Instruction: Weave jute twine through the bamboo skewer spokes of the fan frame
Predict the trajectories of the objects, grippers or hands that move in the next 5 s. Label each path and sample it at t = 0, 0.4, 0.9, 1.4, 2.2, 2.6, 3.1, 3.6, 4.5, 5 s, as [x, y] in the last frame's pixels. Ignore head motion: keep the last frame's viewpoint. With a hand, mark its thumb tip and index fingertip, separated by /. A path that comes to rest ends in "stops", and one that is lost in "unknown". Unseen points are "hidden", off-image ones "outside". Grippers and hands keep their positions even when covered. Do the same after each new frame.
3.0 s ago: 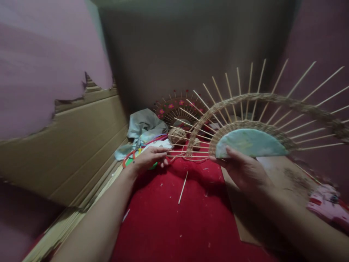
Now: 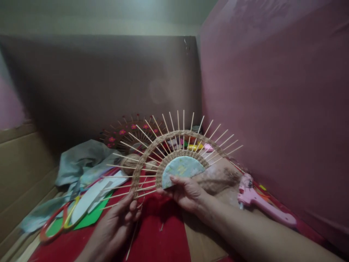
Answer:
bamboo skewer fan frame with light blue center: [179, 153] [181, 153] [181, 153] [181, 154] [171, 158] [172, 157] [173, 156] stops
strand of jute twine: [141, 202] [142, 203] [141, 204] [139, 204] [132, 202] [134, 199] [135, 196] [138, 195] [139, 196] [141, 195]
left hand: [136, 198]/[136, 196] [135, 197]/[135, 195] [136, 195]/[133, 199] [136, 192]/[133, 200] [131, 199]/[129, 207] [126, 200]/[130, 197] [130, 200]/[128, 219] [131, 199]/[131, 217] [131, 199]/[130, 221] [131, 199]/[131, 221]

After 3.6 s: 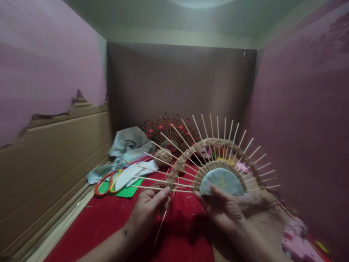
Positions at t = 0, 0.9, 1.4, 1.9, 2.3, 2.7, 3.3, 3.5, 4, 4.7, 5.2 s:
bamboo skewer fan frame with light blue center: [218, 163] [216, 163] [216, 163] [217, 163] [215, 164] [212, 167] [209, 171] [207, 173] [205, 174] [207, 176] [208, 176]
strand of jute twine: [174, 188] [176, 189] [177, 189] [178, 191] [179, 190] [179, 191] [177, 200] [176, 204] [174, 201] [170, 203] [169, 206]
left hand: [169, 189]/[167, 205] [169, 188]/[166, 209] [169, 189]/[166, 208] [170, 190]/[166, 206] [172, 192]/[167, 204] [173, 191]/[168, 206] [173, 188]/[169, 209] [173, 188]/[170, 210] [173, 188]/[175, 208] [173, 224]/[172, 233] [163, 240]/[177, 230]
right hand: [212, 189]/[213, 186] [210, 186]/[212, 184] [211, 190]/[214, 187] [210, 189]/[213, 186] [209, 188]/[213, 186] [207, 186]/[211, 185] [203, 188]/[204, 188] [188, 198]/[187, 197] [182, 188]/[182, 187] [177, 198]/[181, 196] [178, 198]/[180, 196]

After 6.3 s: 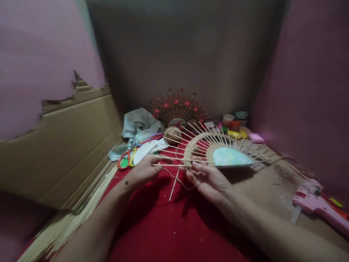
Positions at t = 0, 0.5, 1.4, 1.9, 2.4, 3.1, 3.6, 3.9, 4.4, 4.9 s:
bamboo skewer fan frame with light blue center: [219, 146] [216, 147] [217, 149] [215, 149] stops
strand of jute twine: [177, 180] [170, 172] [156, 174] [166, 179] [168, 180] [167, 178] [168, 180] [160, 175] [156, 172] [172, 169]
left hand: [161, 168]/[169, 162] [189, 200]/[190, 206] [154, 167]/[150, 175] [170, 161]/[168, 165] [172, 161]/[171, 165] [176, 165]/[170, 172] [168, 168]/[165, 171] [158, 173]/[154, 178] [154, 165]/[151, 170] [178, 163]/[173, 165]
right hand: [192, 166]/[193, 160] [192, 166]/[194, 163] [191, 170]/[195, 167] [189, 173]/[191, 169] [187, 172]/[189, 171] [185, 180]/[188, 176] [186, 182]/[188, 179] [186, 182]/[188, 179] [187, 182]/[189, 179] [188, 184]/[190, 182]

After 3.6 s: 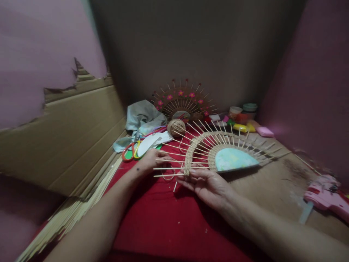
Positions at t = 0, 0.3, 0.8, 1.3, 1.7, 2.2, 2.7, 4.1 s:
strand of jute twine: [172, 172] [164, 167] [160, 164] [176, 161] [179, 157] [172, 157] [169, 155] [182, 150]
left hand: [172, 160]/[169, 163] [162, 165]/[158, 169] [158, 157]/[155, 162] [182, 155]/[177, 157] [179, 152]/[178, 154] [164, 152]/[161, 156] [160, 145]/[157, 148] [184, 146]/[182, 146]
right hand: [191, 174]/[193, 171] [191, 174]/[193, 171] [191, 174]/[194, 171] [193, 176]/[195, 174] [194, 176]/[195, 171] [194, 177]/[193, 171] [192, 177]/[193, 172] [194, 180]/[194, 179]

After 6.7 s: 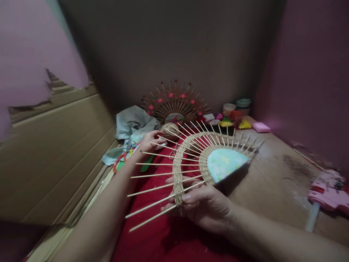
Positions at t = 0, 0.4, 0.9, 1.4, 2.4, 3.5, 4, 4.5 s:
bamboo skewer fan frame with light blue center: [214, 148] [215, 148] [217, 148] [217, 145] [199, 150] [192, 148] [186, 152] [188, 152]
strand of jute twine: [172, 153] [170, 149] hidden hidden hidden hidden [173, 118] [170, 133]
left hand: [161, 130]/[161, 131] [155, 143]/[156, 146] [182, 154]/[174, 161] [183, 143]/[173, 153] [169, 149]/[164, 156] [148, 139]/[117, 120] [143, 147]/[113, 130] [164, 148]/[150, 133]
right hand: [186, 203]/[179, 190] [185, 204]/[176, 189] [185, 201]/[170, 181] [181, 194]/[172, 185] unknown

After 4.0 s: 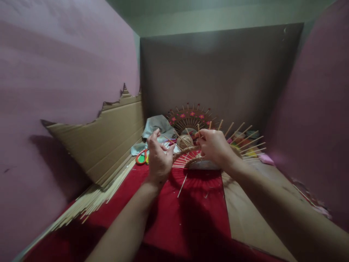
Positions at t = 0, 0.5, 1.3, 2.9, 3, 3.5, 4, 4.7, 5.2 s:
strand of jute twine: [198, 131] [198, 139] [194, 149] [188, 142] [186, 140] [181, 132] [188, 133] [205, 140] [205, 139]
left hand: [173, 145]/[161, 129] [187, 150]/[177, 137] [186, 153]/[186, 150] [187, 148]/[187, 148] [187, 148]/[188, 149] [184, 144]/[186, 147] [184, 145]/[185, 147] [183, 148]/[180, 142] [180, 147]/[181, 138]
right hand: [199, 139]/[195, 142] [197, 129]/[193, 123] [200, 158]/[199, 159] [192, 139]/[194, 140] [188, 138]/[190, 139] [178, 127]/[186, 127] [190, 124]/[197, 124] [212, 141]/[215, 141] [212, 140]/[214, 140]

